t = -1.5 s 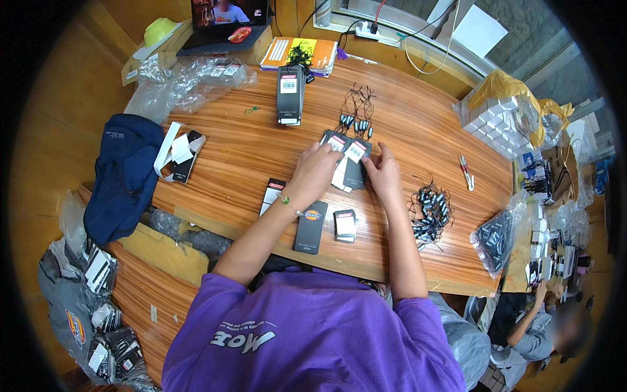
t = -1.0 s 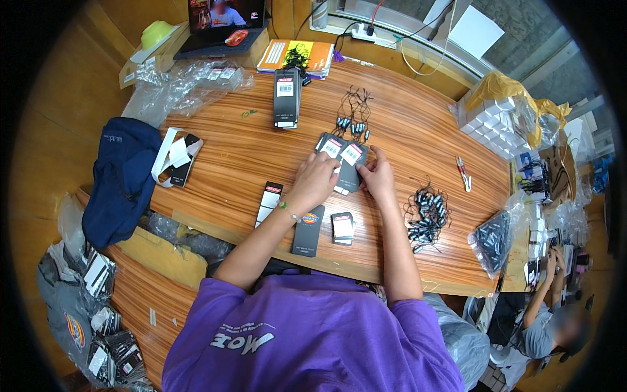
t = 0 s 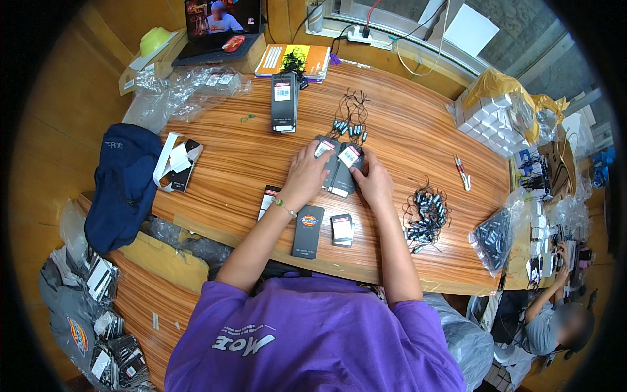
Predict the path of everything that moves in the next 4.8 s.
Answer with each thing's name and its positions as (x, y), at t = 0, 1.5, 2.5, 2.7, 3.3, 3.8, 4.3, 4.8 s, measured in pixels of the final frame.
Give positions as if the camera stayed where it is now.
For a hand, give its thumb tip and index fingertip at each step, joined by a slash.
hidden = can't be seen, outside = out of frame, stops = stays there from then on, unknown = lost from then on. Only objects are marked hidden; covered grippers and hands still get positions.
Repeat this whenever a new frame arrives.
grey Dickies hang tag: (308, 232) (308, 232) (308, 232) (309, 234) (312, 233) (327, 222) (341, 227) (370, 233)
small barcode tag: (342, 228) (342, 228) (344, 230) (348, 228) (338, 225) (322, 215) (337, 222) (373, 233)
black string with plastic seal: hidden hidden hidden hidden hidden hidden (452, 190) (386, 210)
left hand: (326, 172)/(332, 151) (325, 165)/(323, 145) (310, 236)/(310, 209) (311, 235)/(312, 210) (311, 222)/(313, 208) (315, 213)/(317, 200) (330, 218)/(334, 207) (371, 226)/(376, 223)
right hand: (354, 171)/(367, 150) (355, 166)/(367, 146) (348, 231)/(348, 215) (350, 230)/(351, 218) (339, 228)/(340, 215) (440, 191)/(443, 190) (455, 191)/(458, 191) (399, 211)/(401, 203)

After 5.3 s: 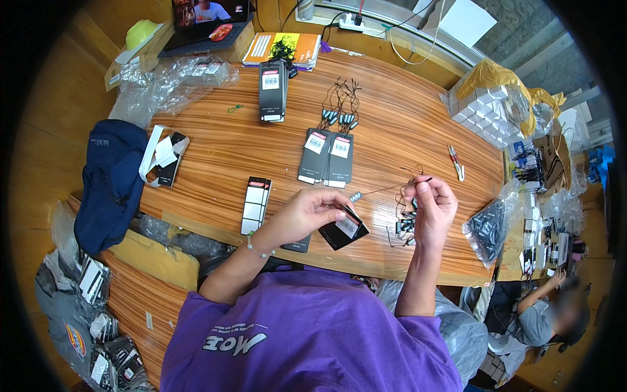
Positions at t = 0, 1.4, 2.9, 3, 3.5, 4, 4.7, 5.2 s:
grey Dickies hang tag: (343, 228) (347, 184) (347, 185) (352, 185) (351, 182) (349, 187) (394, 191) (364, 218)
small barcode tag: (348, 225) (348, 179) hidden hidden hidden hidden hidden hidden
black string with plastic seal: (359, 196) (368, 196) (331, 222) (340, 221) (337, 220) (371, 195) (394, 195) (365, 205)
narrow black tag with white panels: (255, 206) (255, 206) (255, 206) (255, 206) (255, 206) (255, 206) (253, 207) (316, 194)
left hand: (345, 213)/(352, 208) (339, 186)/(341, 177) (339, 191)/(342, 185) (341, 195)/(344, 189) (339, 196)/(348, 189) (346, 212)/(354, 210) (254, 198)/(251, 173) (318, 185)/(315, 169)
right hand: (420, 186)/(419, 180) (355, 188)/(359, 190) (355, 188)/(353, 190) (354, 189)/(353, 191) (362, 193)/(371, 183) (377, 186)/(378, 188) (441, 183)/(449, 170) (375, 195)/(386, 179)

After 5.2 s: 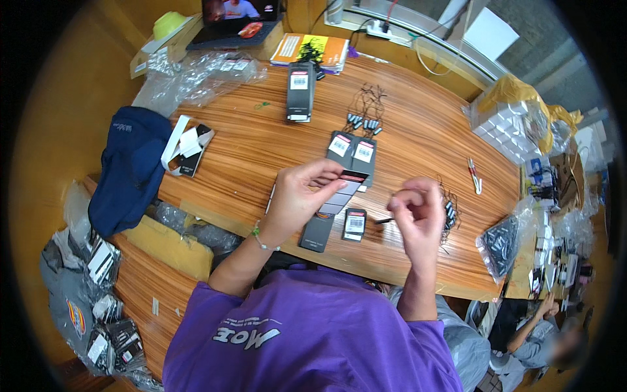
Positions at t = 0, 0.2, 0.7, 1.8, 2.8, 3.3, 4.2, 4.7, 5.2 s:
grey Dickies hang tag: (384, 221) (376, 221) hidden (383, 192) (386, 198) (378, 205) (355, 219) (351, 198) (379, 211)
black string with plastic seal: (387, 209) (376, 213) (386, 226) (387, 207) (369, 183) (377, 187) (370, 208) (368, 177) (408, 158)
narrow black tag with white panels: (340, 194) (371, 195) (391, 193) (382, 192) (388, 184) (376, 199) (356, 223) hidden hidden
left hand: (340, 186)/(339, 170) (368, 193)/(368, 184) (368, 202)/(374, 193) (363, 192)/(372, 192) (369, 194)/(384, 167) (368, 190)/(369, 178) (364, 200)/(367, 194) (366, 178)/(363, 155) (384, 203)/(383, 188)
right hand: (396, 200)/(407, 185) (385, 199)/(398, 185) (392, 199)/(409, 184) (460, 182)/(456, 177) (461, 182)/(458, 177) (395, 194)/(406, 176) (373, 205)/(384, 193) (376, 190)/(367, 196) (414, 168)/(403, 175)

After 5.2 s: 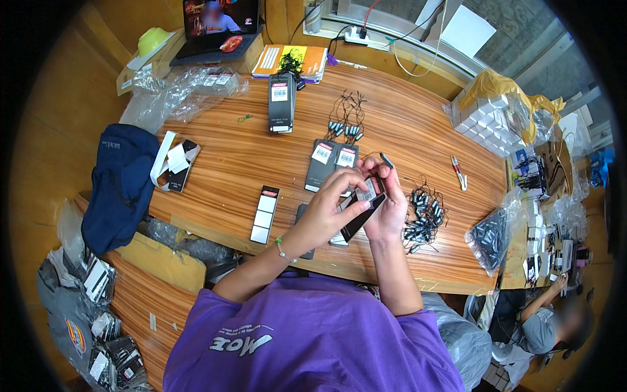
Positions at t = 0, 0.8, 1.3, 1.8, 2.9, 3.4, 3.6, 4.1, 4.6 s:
grey Dickies hang tag: (362, 215) (360, 202) (363, 206) (327, 182) (321, 165) stops
small barcode tag: (368, 189) (359, 192) (370, 198) (333, 170) (324, 154) stops
black string with plastic seal: (386, 161) (398, 159) (402, 158) (370, 142) (341, 127) stops
grey Dickies hang tag: (304, 232) (304, 232) (304, 232) (304, 232) (304, 232) (304, 232) (305, 229) (323, 231) (337, 232)
small barcode tag: (338, 237) (338, 237) (338, 237) (338, 237) (338, 237) (335, 217) (337, 216) (352, 210) (367, 211)
left hand: (367, 206)/(365, 192) (369, 219)/(375, 181) (371, 206)/(369, 180) (335, 171)/(339, 153) (314, 227)/(310, 191) (306, 233)/(307, 202) (307, 227)/(305, 202) (318, 223)/(321, 207) (332, 225)/(335, 210)
right hand: (395, 170)/(385, 178) (396, 168)/(385, 178) (399, 168)/(385, 176) (392, 125)/(383, 125) (359, 98)/(360, 94) (342, 232)/(341, 215) (344, 228)/(343, 217) (355, 224)/(359, 214) (410, 227)/(411, 226)

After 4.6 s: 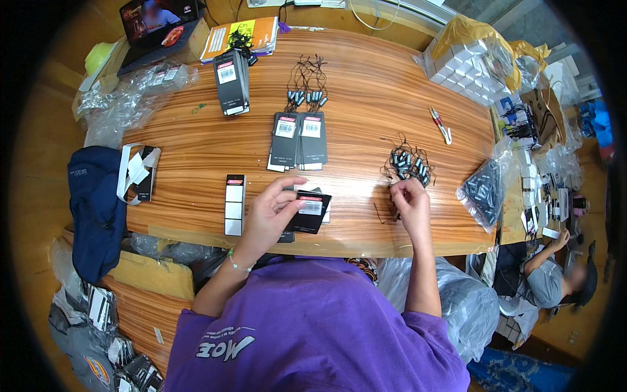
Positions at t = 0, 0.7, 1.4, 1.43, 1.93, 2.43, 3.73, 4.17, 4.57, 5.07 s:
grey Dickies hang tag: (309, 213) (343, 222) (321, 175) (322, 175) (326, 171) (331, 168) (331, 191) (353, 184) (339, 189) (300, 213)
small barcode tag: (310, 205) (339, 227) (295, 180) (295, 180) (296, 179) hidden hidden (335, 179) hidden hidden
black string with plastic seal: (397, 191) (360, 196) (343, 180) (341, 181) (337, 175) (318, 206) (352, 181) (372, 173) (376, 171) (343, 180)
left hand: (304, 205)/(305, 187) (347, 215)/(352, 209) (315, 174)/(316, 161) (316, 175)/(316, 160) (320, 178)/(322, 165) (321, 184)/(325, 172) (317, 189)/(327, 180) (265, 181)/(258, 143) (238, 199)/(233, 171) (265, 177)/(260, 164)
right hand: (394, 191)/(395, 190) (390, 163)/(389, 154) (345, 180)/(348, 181) (342, 180)/(346, 181) (337, 173)/(341, 178) (335, 172)/(336, 178) (390, 149)/(382, 154) (405, 150)/(397, 145) (400, 156)/(399, 136) (302, 183)/(308, 170)

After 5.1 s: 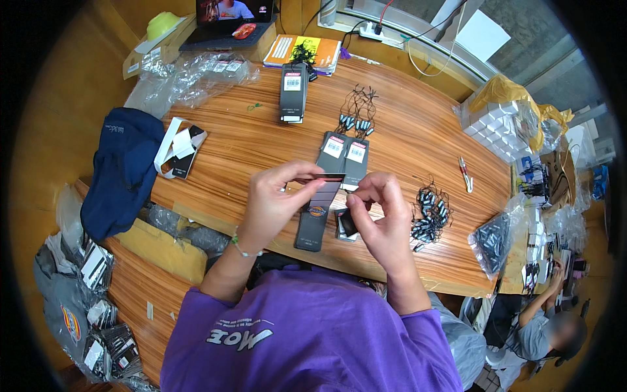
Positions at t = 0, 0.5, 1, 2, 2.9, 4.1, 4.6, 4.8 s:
grey Dickies hang tag: (349, 221) (348, 206) (346, 212) (362, 212) (347, 201) (349, 212) (347, 218) (345, 218)
black string with plastic seal: (386, 202) (356, 204) (359, 198) (372, 191) (350, 188) (354, 184) (353, 192) (353, 197)
narrow black tag with white panels: (325, 191) (354, 183) (362, 185) (352, 187) (367, 188) hidden hidden hidden
left hand: (318, 185)/(318, 172) (347, 195)/(347, 181) (346, 195)/(353, 186) (343, 193)/(349, 187) (355, 189)/(351, 183) (352, 189)/(349, 187) (356, 200)/(352, 199) (354, 201)/(355, 207)
right hand: (352, 197)/(361, 187) (363, 188)/(373, 184) (366, 187)/(376, 176) (424, 166)/(414, 165) (442, 168)/(432, 165) (366, 193)/(376, 182) (363, 202)/(374, 193) (363, 204)/(372, 195)

